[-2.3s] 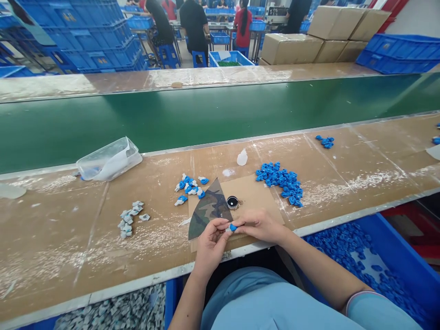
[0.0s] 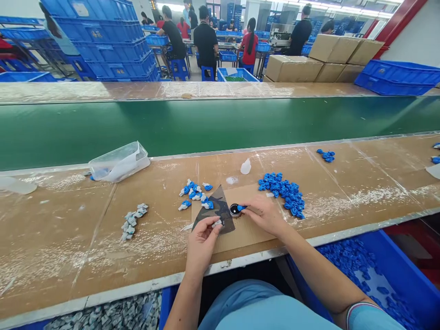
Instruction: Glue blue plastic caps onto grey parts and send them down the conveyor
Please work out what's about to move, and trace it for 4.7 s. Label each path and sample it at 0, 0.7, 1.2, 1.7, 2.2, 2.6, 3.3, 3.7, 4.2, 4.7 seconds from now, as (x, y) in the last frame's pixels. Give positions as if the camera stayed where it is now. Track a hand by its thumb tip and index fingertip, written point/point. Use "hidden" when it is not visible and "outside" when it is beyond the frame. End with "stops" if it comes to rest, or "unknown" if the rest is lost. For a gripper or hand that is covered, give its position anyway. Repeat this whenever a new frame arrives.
bunch of assembled blue and grey parts: (196, 194) (196, 194) (196, 194) (196, 194) (196, 194) (196, 194) (200, 189) (204, 155) (203, 138) (212, 139)
blue plastic cap: (241, 208) (241, 214) (235, 226) (235, 227) (204, 208) hidden hidden hidden hidden hidden
small grey plastic part: (217, 224) (228, 222) (231, 230) (230, 231) (201, 211) hidden hidden hidden hidden hidden
blue plastic cap: hidden hidden hidden hidden hidden (275, 194) (230, 242) (229, 245) (229, 243) (230, 241)
left hand: (221, 224)/(219, 218) (230, 226)/(225, 217) (233, 231)/(228, 220) (232, 230)/(227, 225) (204, 211)/(197, 208) (205, 210)/(184, 198) (217, 196)/(191, 181) (212, 157)/(195, 150) (194, 139)/(191, 135) (141, 217)/(131, 208)
right hand: (243, 208)/(238, 207) (242, 216)/(237, 213) (235, 228)/(231, 227) (235, 231)/(230, 229) (275, 195)/(273, 193) (273, 195)/(272, 192) (229, 245)/(224, 244) (230, 247)/(223, 246) unknown

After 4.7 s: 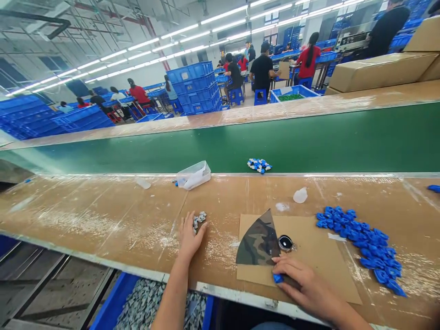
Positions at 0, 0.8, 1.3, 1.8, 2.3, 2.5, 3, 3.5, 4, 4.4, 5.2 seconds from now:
blue plastic cap: (278, 278) (300, 278) (301, 246) (296, 245) (294, 256) (291, 260) (295, 264) (270, 195) stops
small grey plastic part: hidden hidden (264, 248) (272, 254) (281, 258) (281, 262) (285, 266) (263, 192) stops
blue plastic cap: hidden hidden hidden hidden hidden hidden hidden (320, 222) (331, 231) (305, 243) (294, 244)
left hand: (201, 223)/(195, 213) (230, 224)/(233, 222) (265, 251)/(262, 241) (275, 259)/(272, 247) (279, 262)/(275, 249) (280, 264)/(275, 251) (282, 265)/(275, 255) (257, 207)/(252, 200) (226, 234)/(227, 229) (227, 230)/(227, 232) (271, 252)/(267, 244)
right hand: (280, 283)/(274, 280) (288, 279)/(288, 271) (300, 247)/(292, 239) (296, 244)/(290, 241) (291, 257)/(285, 251) (285, 262)/(279, 256) (287, 270)/(281, 260) (322, 223)/(315, 221) (324, 231)/(318, 227) (305, 245)/(297, 237) (296, 245)/(290, 241)

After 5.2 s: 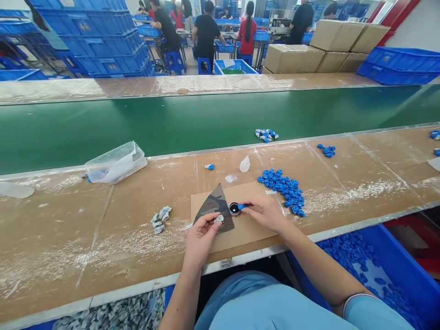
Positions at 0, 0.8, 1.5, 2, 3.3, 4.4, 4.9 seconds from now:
blue plastic cap: (241, 207) (233, 222) (238, 224) (231, 209) (218, 171) stops
small grey plastic part: (219, 219) (228, 227) (234, 228) (225, 212) (216, 168) stops
blue plastic cap: hidden hidden hidden hidden (242, 205) (232, 221) (234, 223)
left hand: (222, 221)/(219, 215) (231, 226)/(227, 221) (236, 228)/(231, 221) (228, 212)/(222, 207) (158, 203)/(162, 199) (230, 227)/(224, 216) (232, 228)/(228, 218)
right hand: (243, 207)/(238, 206) (235, 226)/(231, 224) (240, 230)/(235, 224) (248, 211)/(244, 208) (243, 206)/(237, 204) (234, 224)/(229, 220) (236, 226)/(230, 223)

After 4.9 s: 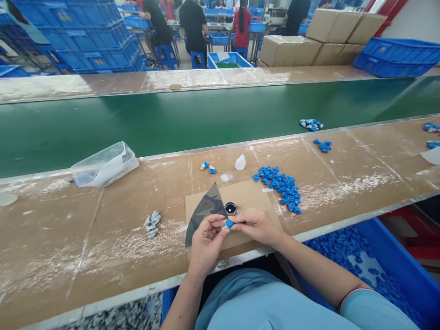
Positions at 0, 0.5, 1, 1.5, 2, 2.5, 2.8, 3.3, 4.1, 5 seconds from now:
blue plastic cap: (229, 224) (206, 178) stops
small grey plastic part: (225, 228) (204, 179) stops
blue plastic cap: hidden (257, 177) (263, 194) (252, 199) (239, 205) (235, 208) (237, 206) (228, 225) (230, 226) (201, 179)
small grey plastic part: hidden hidden hidden hidden hidden (180, 216) (205, 219) (219, 226) (225, 231) (196, 181)
left hand: (228, 229)/(223, 219) (202, 182)/(197, 178) (168, 217)/(164, 211) (159, 215)/(160, 213) (159, 212)/(163, 213) (184, 216)/(181, 212) (204, 221)/(203, 218) (220, 230)/(214, 221) (228, 231)/(223, 227) (162, 211)/(159, 206)
right hand: (231, 228)/(225, 224) (254, 178)/(252, 174) (262, 196)/(254, 194) (253, 200)/(248, 197) (239, 206)/(233, 203) (236, 208)/(233, 207) (238, 207)/(235, 206) (229, 227)/(226, 223) (230, 232)/(226, 227) (263, 184)/(261, 183)

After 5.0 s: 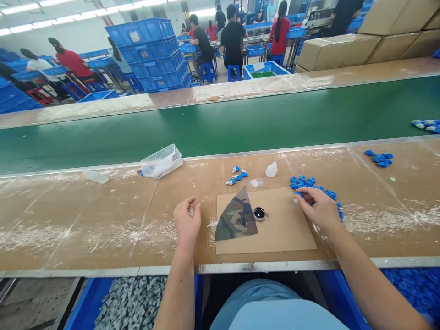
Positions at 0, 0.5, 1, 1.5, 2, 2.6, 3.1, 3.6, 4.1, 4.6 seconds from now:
blue plastic cap: (300, 192) (274, 208) (267, 211) (264, 212) (267, 217) (256, 233) (247, 212) (236, 185) stops
small grey plastic part: hidden hidden (197, 207) (206, 210) (244, 225) (251, 236) (241, 215) hidden hidden hidden
blue plastic cap: hidden hidden hidden hidden hidden hidden hidden (322, 218) (304, 216) (283, 212)
left hand: (199, 204)/(197, 200) (196, 208)/(198, 207) (196, 207)/(200, 204) (209, 211)/(208, 208) (244, 228)/(240, 220) (252, 237)/(251, 226) (246, 216)/(239, 210) (226, 193)/(222, 186) (200, 217)/(197, 217) (218, 217)/(215, 212)
right hand: (296, 194)/(294, 193) (274, 212)/(269, 205) (268, 212)/(263, 210) (267, 213)/(261, 211) (267, 219)/(263, 216) (258, 236)/(254, 235) (269, 228)/(264, 220) (323, 220)/(313, 216) (302, 216)/(299, 214) (284, 212)/(278, 206)

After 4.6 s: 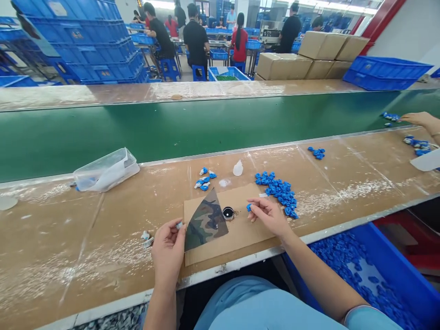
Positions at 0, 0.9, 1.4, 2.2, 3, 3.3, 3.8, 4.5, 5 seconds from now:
blue plastic cap: (249, 208) (231, 212) (234, 215) (228, 234) (201, 189) stops
small grey plastic part: (179, 225) (211, 227) (218, 229) (224, 239) (197, 188) stops
blue plastic cap: hidden hidden hidden hidden (269, 193) (268, 194) (246, 208) (233, 212) (234, 211)
small grey plastic part: hidden hidden hidden hidden hidden hidden (143, 228) (214, 231) (218, 229)
left hand: (184, 225)/(181, 221) (215, 227)/(213, 222) (219, 231)/(217, 227) (227, 238)/(223, 229) (195, 202)/(192, 195) (144, 232)/(141, 231) (149, 227)/(148, 225) (218, 231)/(214, 228) (221, 232)/(217, 227)
right hand: (250, 207)/(245, 203) (235, 213)/(227, 211) (237, 216)/(232, 213) (230, 238)/(225, 236) (265, 196)/(266, 193) (266, 196)/(264, 194) (245, 213)/(240, 206) (236, 212)/(228, 211) (236, 212)/(229, 210)

